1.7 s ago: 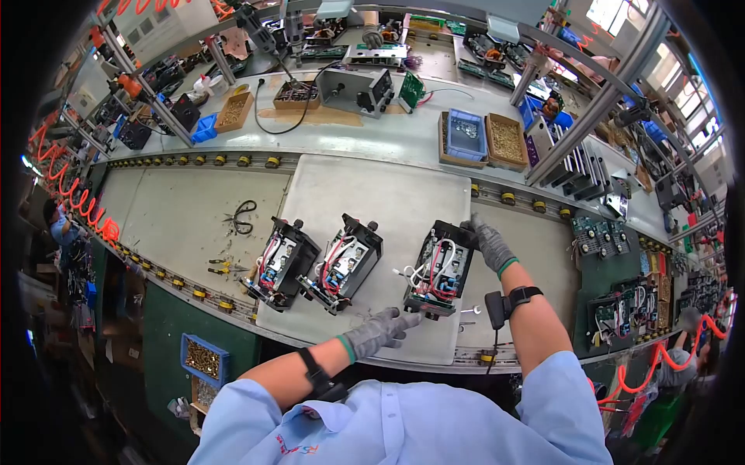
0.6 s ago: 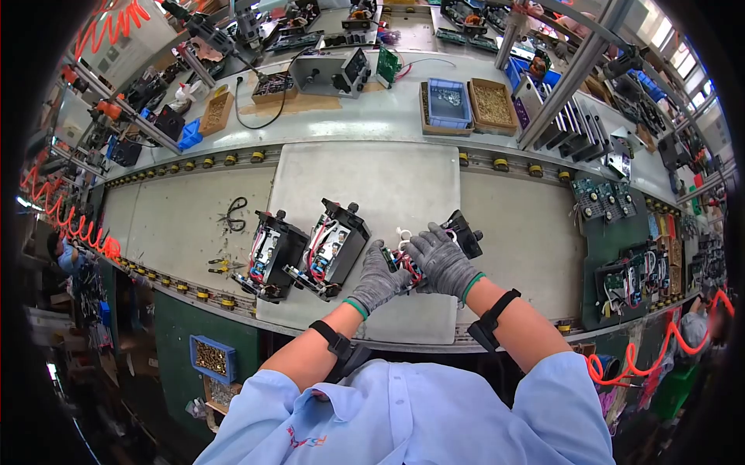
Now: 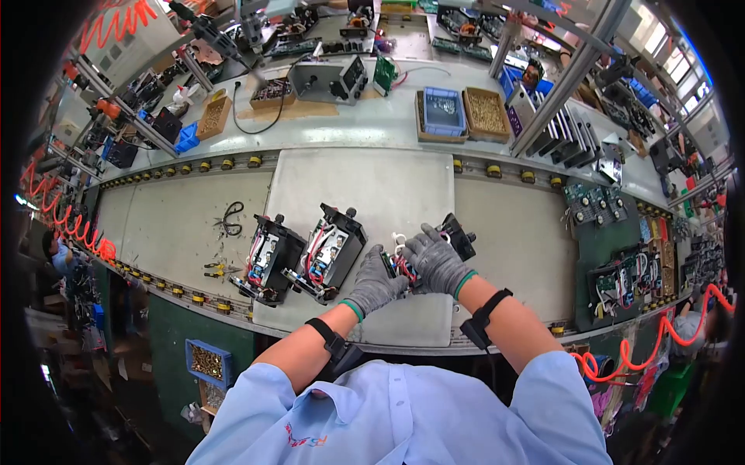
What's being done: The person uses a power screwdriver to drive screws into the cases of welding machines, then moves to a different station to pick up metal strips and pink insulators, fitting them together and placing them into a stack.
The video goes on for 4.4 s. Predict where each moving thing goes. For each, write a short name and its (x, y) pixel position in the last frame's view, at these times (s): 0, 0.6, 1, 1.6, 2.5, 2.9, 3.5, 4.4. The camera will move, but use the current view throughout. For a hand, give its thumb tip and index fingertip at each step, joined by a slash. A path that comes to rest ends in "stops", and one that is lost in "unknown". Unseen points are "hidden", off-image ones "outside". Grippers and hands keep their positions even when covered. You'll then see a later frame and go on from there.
black welding machine: (428, 256) (442, 258) (420, 256) (190, 244) hidden hidden hidden hidden
light grey pallet board: (361, 244) (359, 247) (322, 241) (170, 241) (170, 241) hidden hidden hidden
green pallet with welder assemblies: (608, 256) (608, 256) (608, 256) (608, 256) (608, 256) (608, 256) (608, 256) (612, 273)
left hand: (402, 281)/(377, 248) (293, 368)/(283, 354) (247, 372)/(243, 365) (213, 369)/(211, 362) (254, 323)/(252, 309) (304, 330)/(308, 312) (386, 343)/(385, 325) (576, 280)/(572, 279)
right hand: (421, 285)/(406, 249) (453, 302)/(461, 290) (425, 295)/(432, 297) (243, 293)/(248, 286) (375, 322)/(384, 318) (431, 389)/(439, 386) (485, 383)/(486, 381) (489, 447)/(511, 457)

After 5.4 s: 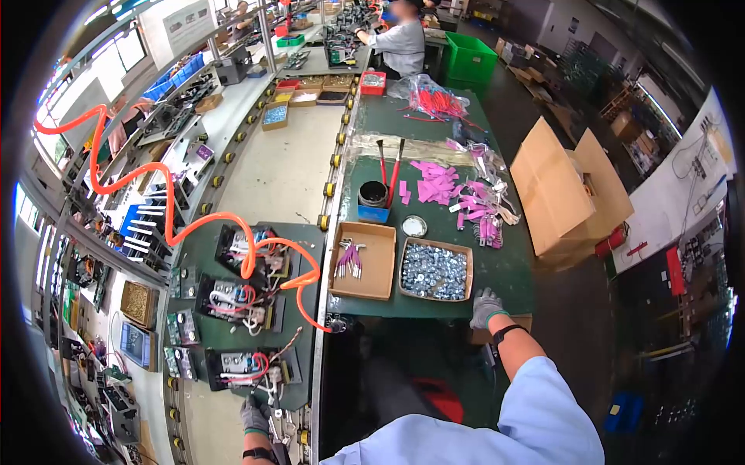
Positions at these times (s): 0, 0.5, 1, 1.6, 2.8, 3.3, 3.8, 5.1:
green pallet with welder assemblies: (242, 314) (273, 345) stops
pink-sleeved metal strip: hidden hidden hidden (457, 215) (498, 254) (497, 267) hidden hidden
pink-sleeved metal strip: hidden hidden hidden (481, 227) (502, 267) (502, 267) hidden (513, 263)
pink-sleeved metal strip: hidden hidden hidden (485, 231) (512, 263) (509, 282) (517, 286) (514, 249)
left hand: (247, 393)/(253, 393) (298, 415)/(301, 415) (477, 272)/(465, 276) (458, 223)/(446, 220) (502, 259)/(498, 261) (498, 273)/(491, 270) (508, 274)/(509, 273) (515, 274)/(515, 277)
right hand: (474, 324)/(483, 292) (482, 292)/(488, 280) (488, 228)/(497, 229) (490, 233)/(497, 227) (516, 263)/(512, 264) (520, 281)/(519, 282) (528, 282)/(526, 280) (522, 259)/(520, 256)

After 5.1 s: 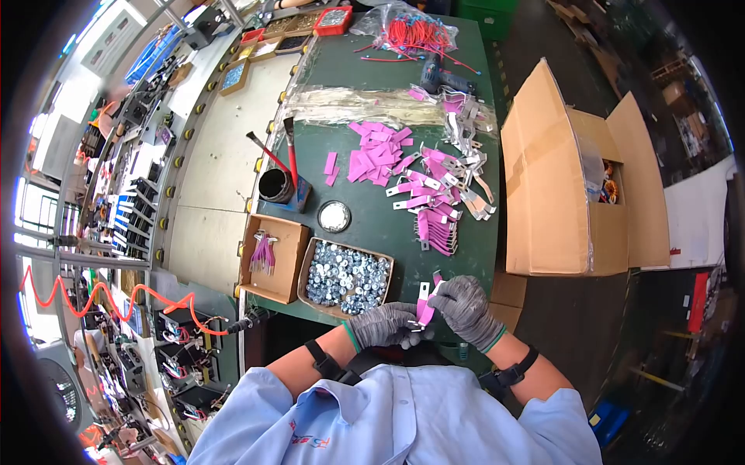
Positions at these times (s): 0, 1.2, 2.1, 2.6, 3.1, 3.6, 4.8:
pink-sleeved metal strip: (424, 307) (421, 281) stops
pink-sleeved metal strip: (439, 282) (459, 278) (426, 282) stops
bent metal strip: hidden hidden hidden (464, 169) (472, 201) (470, 183) (432, 264)
left hand: (420, 325)/(429, 323) (427, 297)/(417, 306) (412, 210)/(414, 173) (369, 176)/(367, 173) (346, 165)/(341, 162) (364, 178)/(366, 180) (360, 181)/(355, 174)
right hand: (438, 307)/(435, 303) (463, 294)/(464, 293) (442, 195)/(450, 175) (456, 181)/(460, 170) (476, 209)/(480, 205) (474, 196)/(476, 198) (441, 277)/(440, 278)

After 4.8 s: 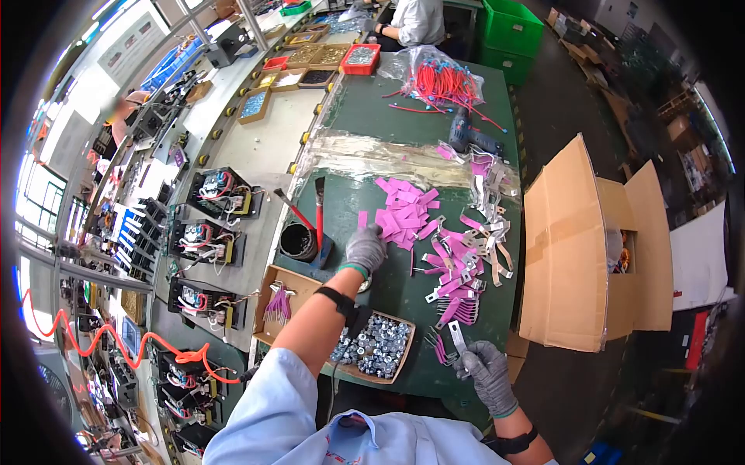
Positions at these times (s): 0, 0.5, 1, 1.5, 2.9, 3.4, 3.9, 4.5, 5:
bent metal strip: (459, 342) (450, 331) (427, 322) (431, 329) (391, 361) (398, 352) (408, 343) (432, 375) (433, 354)
pink insulator sleeve: (380, 235) (395, 258) (403, 295) (407, 298) (377, 339) (403, 363) (411, 352) (434, 383) (435, 358)
left hand: (385, 244)/(380, 235) (398, 259)/(398, 271) (395, 289)/(397, 307) (399, 293)/(401, 310) (391, 325)/(397, 347) (418, 335)/(418, 349) (427, 339)/(431, 349) (447, 366)/(446, 379) (443, 375)/(435, 376)
right hand: (467, 355)/(465, 353) (462, 350)/(458, 347) (439, 345)/(435, 341) (445, 350)/(443, 346) (402, 383)/(405, 376) (416, 380)/(419, 372) (423, 377)/(425, 369) (440, 402)/(441, 395) (457, 362)/(455, 353)

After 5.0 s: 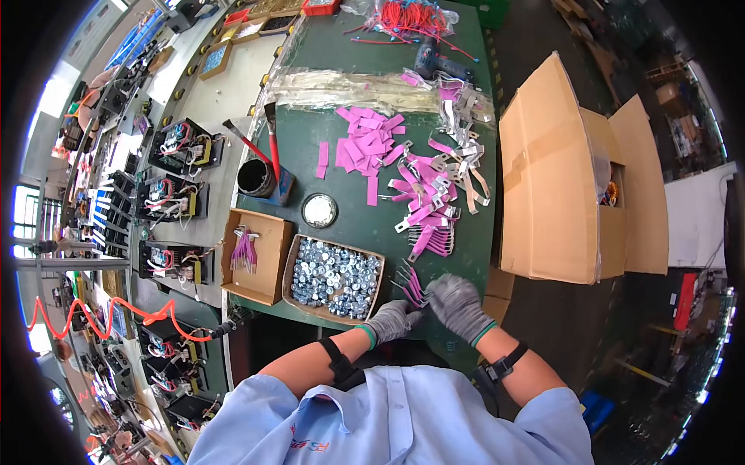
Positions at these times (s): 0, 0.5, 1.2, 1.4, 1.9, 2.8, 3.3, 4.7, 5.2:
nested stack of pink-sleeved strips: (432, 239) (434, 236) (414, 272) (416, 273) stops
pink-sleeved metal strip: hidden (416, 237) (409, 320) (408, 318) (421, 317) (410, 295) (411, 289) hidden hidden
pink-sleeved metal strip: hidden hidden (435, 222) (435, 222) (435, 222) (435, 222) (435, 222) (437, 248) (437, 262)
pink-sleeved metal strip: hidden hidden (413, 218) (413, 218) (413, 218) (413, 218) (413, 218) (402, 225) (428, 238)
left hand: (420, 314)/(412, 315) (421, 244)/(415, 236) (407, 330)/(402, 322) (408, 330)/(402, 325) (415, 329)/(415, 323) (423, 313)/(409, 301) (423, 312)/(410, 299) (397, 236)/(394, 229) (415, 243)/(419, 232)
right hand: (433, 297)/(431, 288) (444, 255)/(444, 235) (429, 285)/(431, 276) (441, 273)/(440, 268) (435, 312)/(425, 299) (442, 277)/(443, 274) (431, 281)/(429, 257) (450, 266)/(453, 260) (453, 266)/(451, 258)

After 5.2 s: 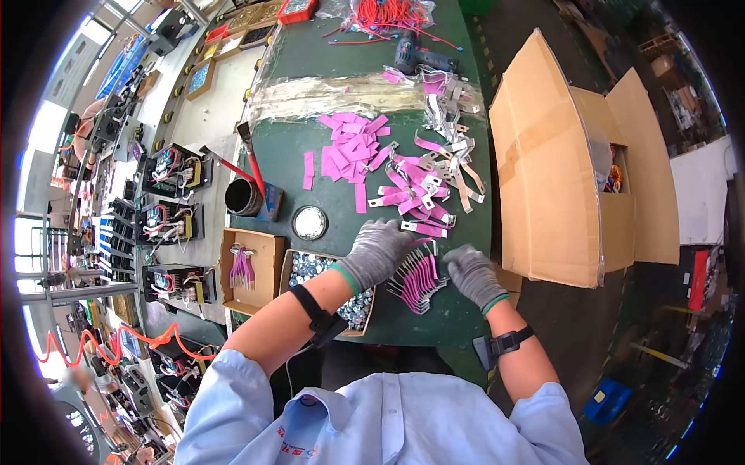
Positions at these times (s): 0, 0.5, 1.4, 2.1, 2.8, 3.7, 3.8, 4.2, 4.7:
pink-sleeved metal strip: (419, 243) (442, 268) (438, 262) hidden hidden hidden hidden hidden hidden
bunch of pink-sleeved strips: hidden hidden (420, 174) (404, 189) (377, 247) (350, 295) (363, 297) (389, 307) (403, 333)
pink-sleeved metal strip: hidden hidden hidden (425, 206) (407, 237) (392, 275) (428, 270) (460, 253) (441, 265)
left hand: (405, 250)/(409, 238) (437, 264)/(433, 265) (413, 195)/(416, 167) (416, 195)/(418, 192) (393, 245)/(402, 241) (356, 265)/(386, 274) (367, 267)/(395, 281) (403, 280)/(415, 291) (425, 318)/(423, 321)
right hand: (449, 269)/(446, 261) (459, 289)/(456, 270) (460, 272)/(464, 261) (426, 235)/(434, 212) (411, 248)/(414, 240) (399, 304)/(397, 292) (434, 302)/(432, 290) (467, 278)/(465, 269) (456, 284)/(450, 282)

